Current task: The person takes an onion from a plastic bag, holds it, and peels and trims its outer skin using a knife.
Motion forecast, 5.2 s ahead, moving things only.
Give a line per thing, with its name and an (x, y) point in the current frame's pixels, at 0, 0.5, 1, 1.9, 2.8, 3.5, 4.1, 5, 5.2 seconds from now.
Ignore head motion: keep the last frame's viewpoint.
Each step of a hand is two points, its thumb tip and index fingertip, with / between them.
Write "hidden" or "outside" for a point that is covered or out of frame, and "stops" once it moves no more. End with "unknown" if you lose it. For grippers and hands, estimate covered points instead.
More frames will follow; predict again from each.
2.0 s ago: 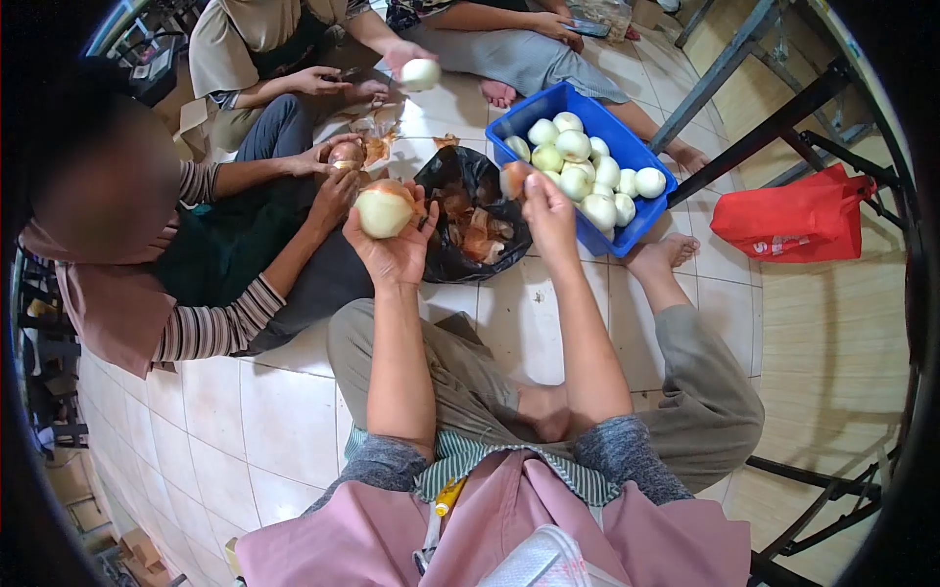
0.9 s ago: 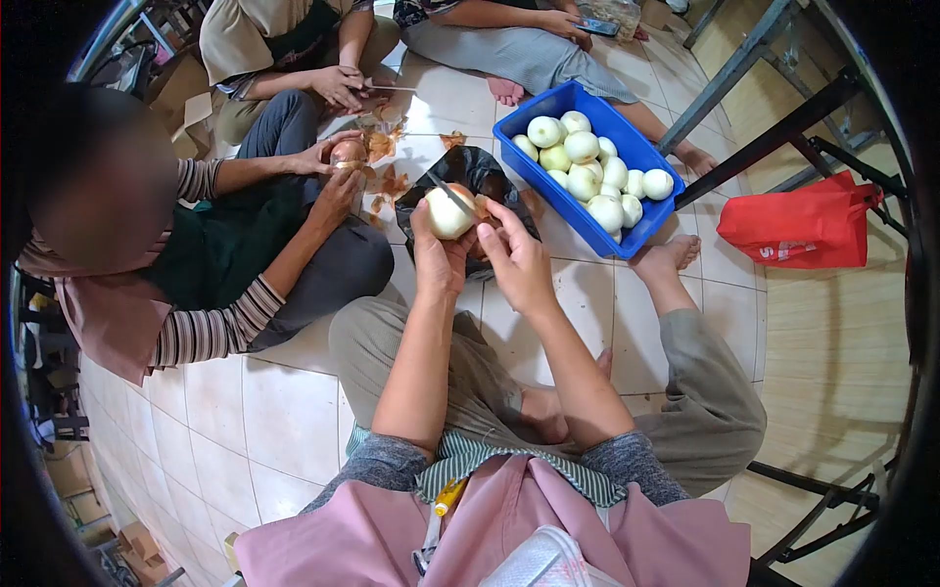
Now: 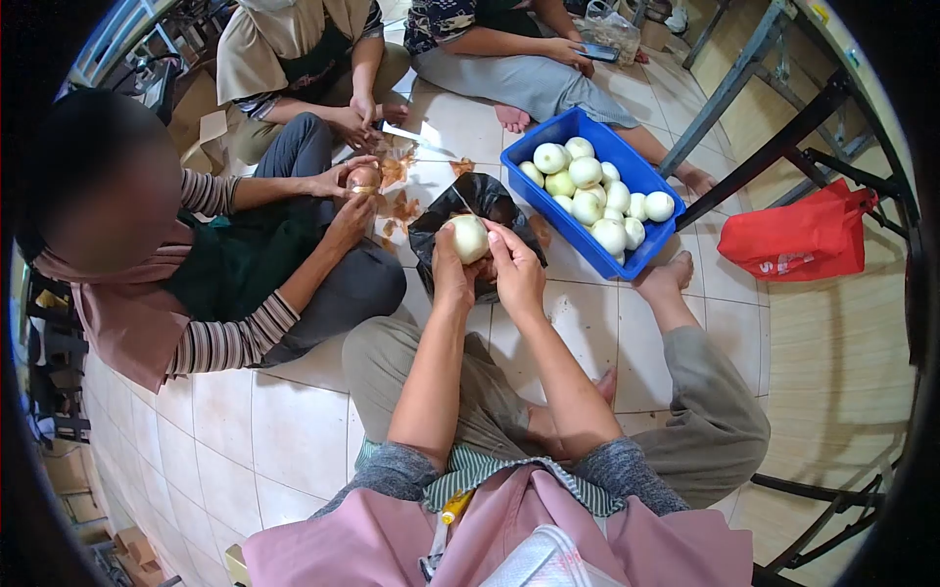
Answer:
large pale onion: (467, 239) (472, 239) (461, 243) (470, 244) (452, 231) (462, 240) (457, 236) (420, 240) (422, 237)
kitchen knife: (473, 214) (482, 212) (477, 234) (487, 209) (484, 230) (486, 213) (519, 206) (484, 231) (494, 227)
left hand: (444, 224)/(469, 222) (450, 226)/(473, 224) (455, 232)/(450, 225) (486, 235)/(464, 226) (469, 236)/(436, 210) (473, 238)/(443, 218) (431, 220)/(462, 224) (389, 230)/(424, 218) (388, 229)/(419, 215)
right hand: (494, 234)/(489, 222) (504, 228)/(496, 223) (491, 239)/(496, 220) (505, 224)/(500, 215) (494, 232)/(494, 232) (503, 229)/(498, 219) (527, 214)/(520, 205) (492, 235)/(509, 233) (492, 242)/(508, 234)

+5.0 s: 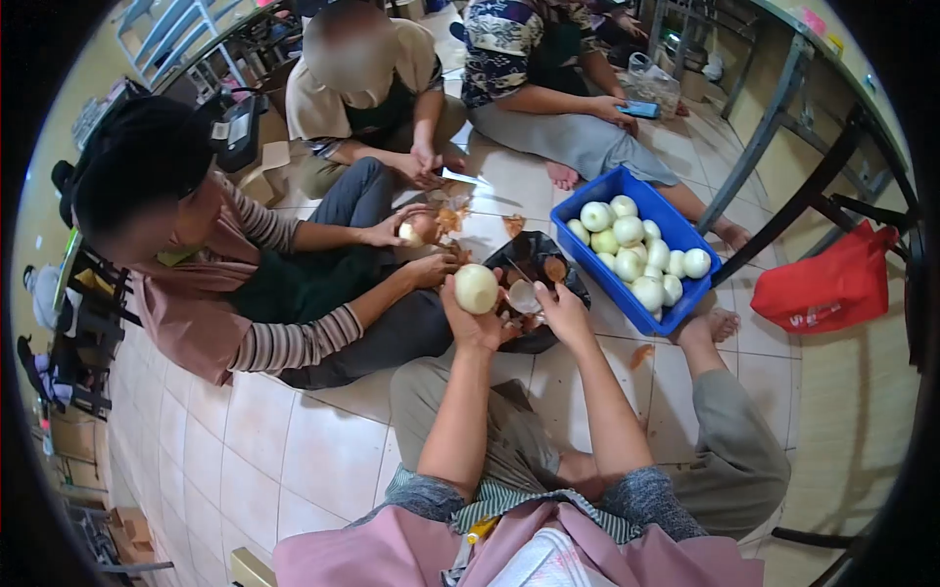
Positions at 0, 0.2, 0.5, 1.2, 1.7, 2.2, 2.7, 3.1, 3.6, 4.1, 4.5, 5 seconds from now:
large pale onion: (474, 288) (477, 285) (489, 284) (498, 287) (502, 289) (504, 288) (512, 288) (505, 290) (515, 286) (506, 288) (516, 291) (514, 296)
kitchen knife: (532, 283) (541, 280) (566, 301) (606, 304) (631, 304) (615, 309) (614, 306) (508, 142) (543, 268) (515, 281) (530, 274) (565, 272)
left hand: (448, 276)/(480, 268) (447, 275)/(475, 265) (462, 271)/(489, 267) (472, 274)/(497, 271) (477, 273)/(503, 271) (478, 273)/(508, 272) (484, 271)/(513, 272) (478, 277)/(507, 271) (490, 275)/(517, 267) (523, 295)/(492, 268) (535, 288)/(506, 267) (534, 306)/(503, 273)
right hand: (539, 288)/(555, 286) (538, 293)/(554, 287) (565, 306)/(568, 297) (592, 321)/(596, 313) (614, 320)/(615, 312) (605, 325)/(604, 317) (602, 325)/(602, 317) (523, 202)/(529, 194) (562, 290)/(562, 276) (527, 299)/(535, 275) (545, 291)/(543, 278) (565, 276)/(561, 274)

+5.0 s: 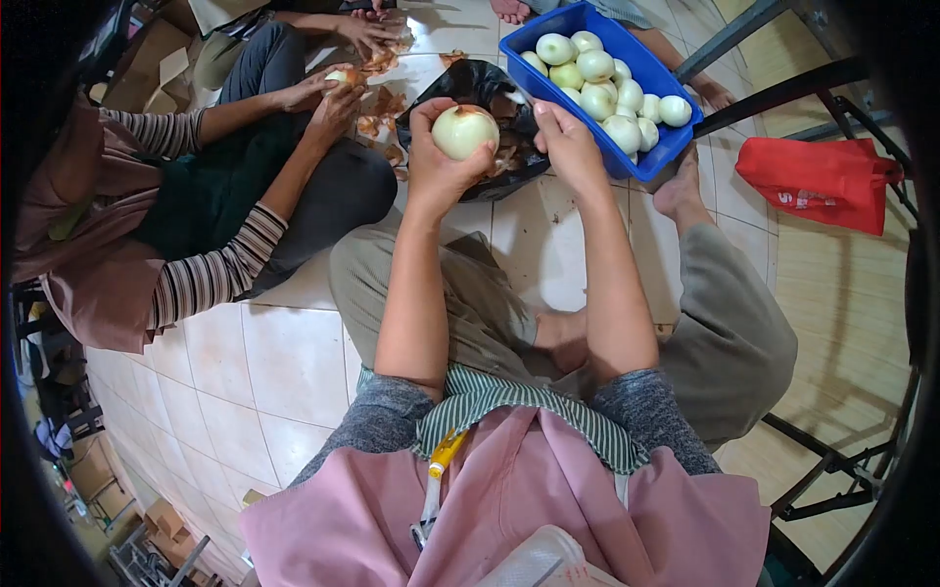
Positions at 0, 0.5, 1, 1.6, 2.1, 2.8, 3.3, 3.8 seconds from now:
large pale onion: (466, 134) (463, 137) (472, 129) (442, 123) (453, 120) (457, 122) (448, 131) (496, 141)
kitchen knife: (530, 103) (466, 117) (490, 90) (538, 85) (471, 96) (477, 90) (524, 139) (542, 107)
left hand: (494, 145)/(448, 107) (492, 148)/(428, 104) (498, 145)/(431, 94) (439, 116)/(426, 102) (480, 122)/(431, 99) (485, 125)/(425, 103) (408, 125)/(448, 107) (497, 129)/(495, 114)
right hand: (532, 107)/(524, 106) (492, 132)/(489, 114) (513, 107)/(504, 92) (542, 95)/(535, 88) (493, 117)/(486, 105) (505, 118)/(495, 110) (534, 120)/(512, 139) (554, 117)/(537, 103)

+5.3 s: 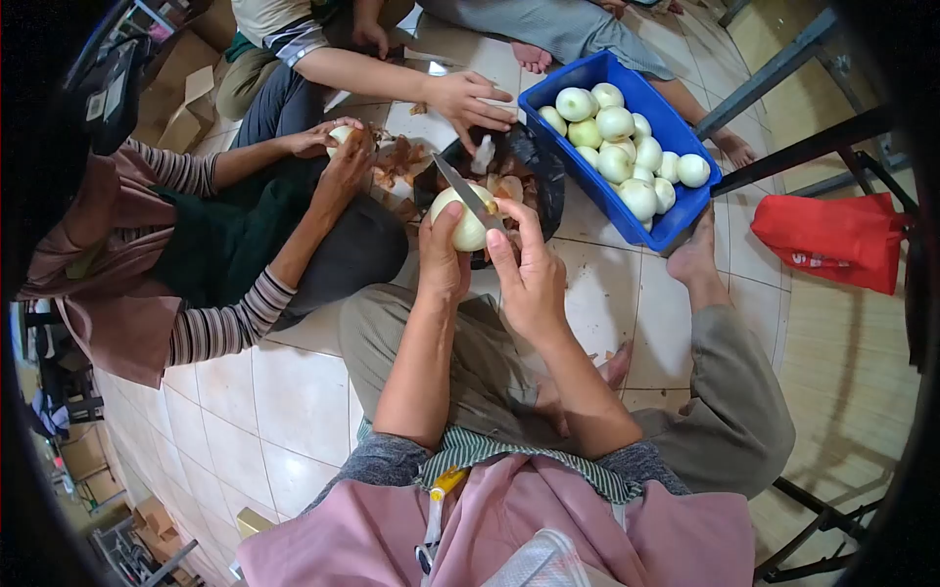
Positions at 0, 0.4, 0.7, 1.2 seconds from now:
kitchen knife: (473, 201) (465, 199) (456, 200) (497, 160)
left hand: (451, 201)/(471, 190) (436, 199)/(460, 188) (417, 194)/(450, 185) (454, 203)/(474, 197)
right hand: (494, 231)/(501, 201) (486, 227)/(488, 200) (487, 232)/(481, 201) (516, 192)/(509, 171)

